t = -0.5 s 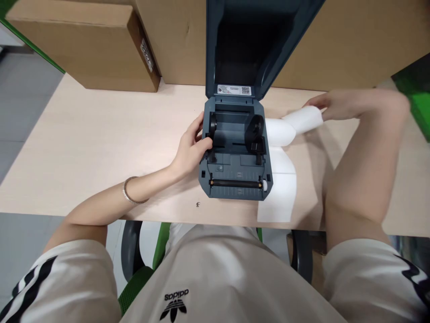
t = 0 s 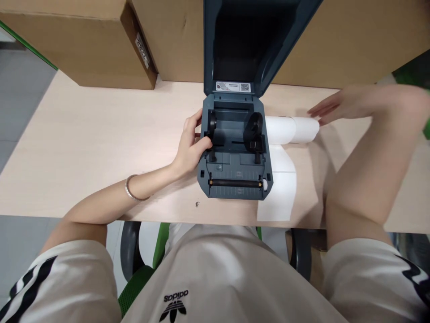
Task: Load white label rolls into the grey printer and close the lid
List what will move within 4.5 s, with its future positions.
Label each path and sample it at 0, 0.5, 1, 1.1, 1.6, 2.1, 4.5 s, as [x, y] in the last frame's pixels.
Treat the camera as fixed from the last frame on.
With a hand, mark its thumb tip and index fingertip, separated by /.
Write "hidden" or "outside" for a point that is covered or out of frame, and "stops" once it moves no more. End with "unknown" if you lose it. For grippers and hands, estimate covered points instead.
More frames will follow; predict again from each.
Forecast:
grey printer lid: [252, 40] [252, 40] [252, 40] [252, 40] [252, 40] [252, 40] [241, 140]
large white label roll: [279, 130] [274, 129] [302, 109] [279, 112] [239, 124] [234, 125] hidden
left hand: [209, 142]/[204, 109] [207, 141]/[204, 109] [207, 142]/[204, 110] [207, 142]/[204, 110] [207, 142]/[205, 109] [207, 140]/[205, 109] [214, 119]/[225, 113]
right hand: [311, 116]/[312, 115] [265, 144]/[258, 127] [284, 150]/[281, 88] [261, 149]/[263, 89] [240, 143]/[221, 110] [229, 139]/[220, 114] [261, 169]/[270, 145]

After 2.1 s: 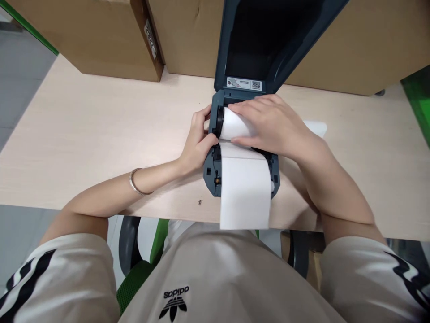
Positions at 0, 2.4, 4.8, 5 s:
grey printer lid: [270, 38] [252, 139] [268, 43] [268, 43]
large white label roll: [241, 124] hidden [287, 121] [287, 121]
left hand: [213, 138]/[212, 106] [225, 116]/[234, 111] [220, 136]/[215, 101] [218, 133]/[215, 101]
right hand: [235, 137]/[227, 112] [272, 170]/[280, 146] [300, 82]/outside [264, 104]/[269, 69]

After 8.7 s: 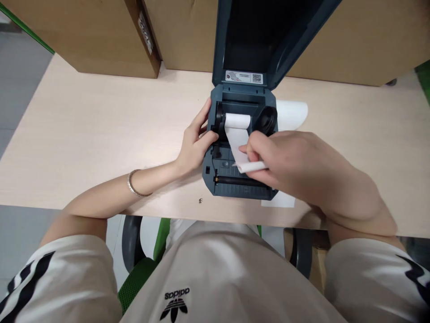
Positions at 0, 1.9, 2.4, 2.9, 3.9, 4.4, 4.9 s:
grey printer lid: [265, 34] [312, 20] [294, 71] [279, 111] [272, 117] [266, 125] [266, 124]
small white label roll: [238, 121] [238, 138] hidden hidden hidden hidden hidden
left hand: [216, 131]/[214, 98] [191, 114]/[213, 96] unknown
right hand: [250, 160]/[248, 160] [296, 66]/[302, 11] unknown

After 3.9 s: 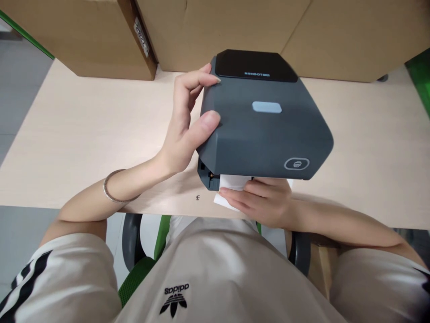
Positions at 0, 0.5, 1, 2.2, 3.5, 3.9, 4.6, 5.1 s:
grey printer lid: [263, 114] [257, 121] [257, 120] [256, 120] [246, 131] [243, 132] [259, 112] outside
left hand: [187, 141]/[211, 83] [199, 134]/[221, 86] [199, 129]/[219, 84] [202, 125]/[226, 84] [208, 144]/[219, 105] [228, 146]/[228, 117] [194, 117]/[205, 85] [221, 138]/[207, 98]

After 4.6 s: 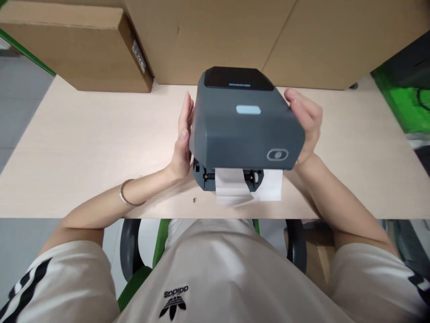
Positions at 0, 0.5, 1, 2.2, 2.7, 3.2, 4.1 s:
grey printer lid: [245, 118] [249, 28] [240, 36] stops
large white label roll: [267, 118] [267, 118] [267, 118] [267, 118] [267, 118] [267, 118] [228, 127]
small white label roll: hidden [224, 139] [224, 139] [300, 112] [292, 124] [293, 128] [293, 128]
left hand: [187, 125]/[198, 97] [214, 142]/[200, 107] [213, 141]/[197, 106] [204, 143]/[209, 117] stops
right hand: [272, 159]/[254, 110] outside [259, 68]/[254, 74] [295, 120]/[294, 109] [286, 126]/[284, 117] [266, 130]/[261, 118] [228, 141]/[222, 118]

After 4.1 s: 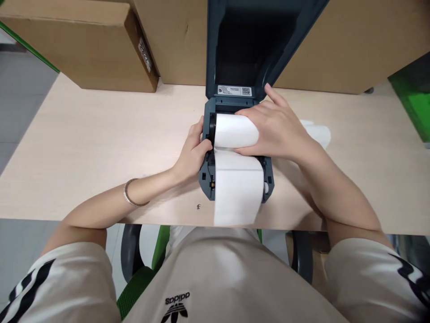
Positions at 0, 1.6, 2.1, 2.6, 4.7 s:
grey printer lid: [257, 41] [257, 41] [271, 34] [249, 142] hidden
left hand: [209, 145]/[214, 121] [208, 121]/[226, 113] [190, 108]/[222, 115] [207, 98]/[234, 119] [204, 112]/[220, 110]
right hand: [235, 145]/[230, 121] [325, 43]/[310, 19] [346, 33]/[285, 22] [257, 141]/[247, 95] unknown

